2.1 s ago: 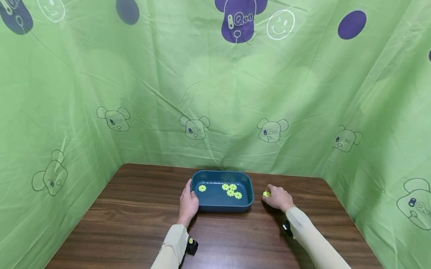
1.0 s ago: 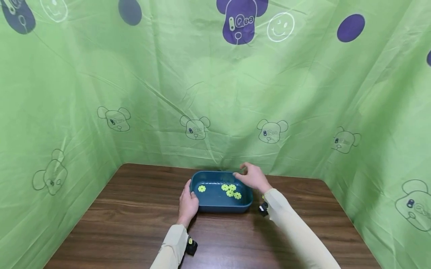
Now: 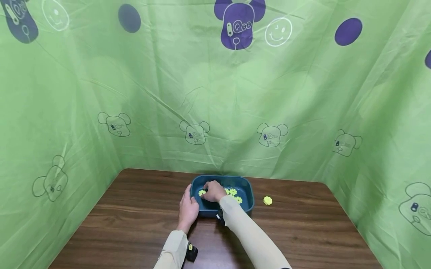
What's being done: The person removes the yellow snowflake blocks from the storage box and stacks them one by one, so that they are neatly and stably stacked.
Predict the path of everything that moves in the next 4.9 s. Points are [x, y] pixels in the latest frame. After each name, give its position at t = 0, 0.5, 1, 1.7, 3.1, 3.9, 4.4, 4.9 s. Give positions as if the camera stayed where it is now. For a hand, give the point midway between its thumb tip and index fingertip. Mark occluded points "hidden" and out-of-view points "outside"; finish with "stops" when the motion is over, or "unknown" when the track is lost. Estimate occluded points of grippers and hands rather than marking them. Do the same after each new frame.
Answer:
yellow snowflake block: [202, 193] [202, 193] [202, 194] [206, 194] [267, 195] stops
right hand: [200, 194] [200, 195] [202, 197] [206, 192] [268, 193] [268, 197] [268, 202] [268, 202]

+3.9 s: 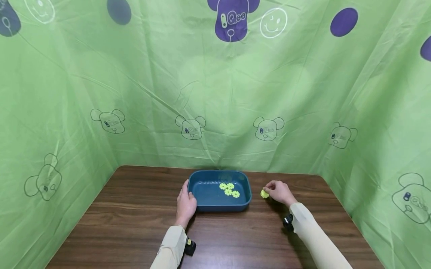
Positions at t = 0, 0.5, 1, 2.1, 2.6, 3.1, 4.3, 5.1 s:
yellow snowflake block: [223, 186] [223, 186] [223, 186] [223, 186] [220, 187] [220, 188] [221, 187] [237, 176]
right hand: [265, 191] [265, 196] [264, 196] [222, 185] [220, 189] [220, 190] [219, 189] [236, 174]

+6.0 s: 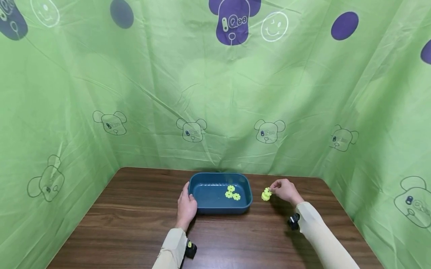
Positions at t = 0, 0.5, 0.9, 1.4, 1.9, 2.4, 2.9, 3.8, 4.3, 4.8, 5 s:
right hand: [270, 191] [269, 193] [269, 195] [269, 195] [269, 196] [258, 185] [236, 177] [232, 191] stops

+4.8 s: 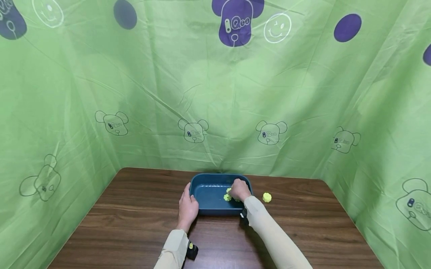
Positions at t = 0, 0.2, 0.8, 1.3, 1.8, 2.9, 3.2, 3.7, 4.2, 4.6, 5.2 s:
yellow snowflake block: [229, 191] [228, 190] [230, 180] [250, 172] [265, 187] [267, 195] stops
right hand: [232, 193] [232, 193] [230, 181] [250, 171] [265, 186] [267, 194] [268, 195] [258, 184] [231, 186] [224, 199] [228, 200]

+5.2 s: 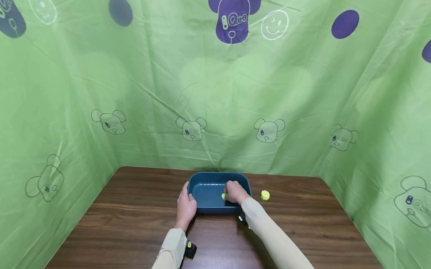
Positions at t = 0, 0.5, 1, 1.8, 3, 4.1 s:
yellow snowflake block: [224, 196] [224, 197] [226, 195] [259, 182] [265, 192] hidden
right hand: [227, 198] [224, 198] [225, 194] [259, 182] [269, 192] [234, 188]

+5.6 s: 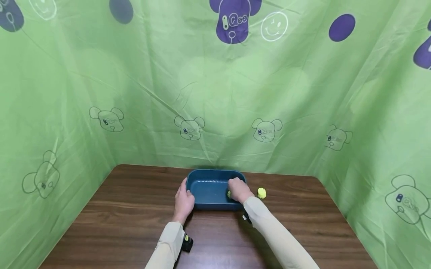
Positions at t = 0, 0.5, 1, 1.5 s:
yellow snowflake block: [230, 194] [239, 172] [259, 171] [264, 179]
right hand: [231, 194] [241, 175] [261, 171] [265, 179]

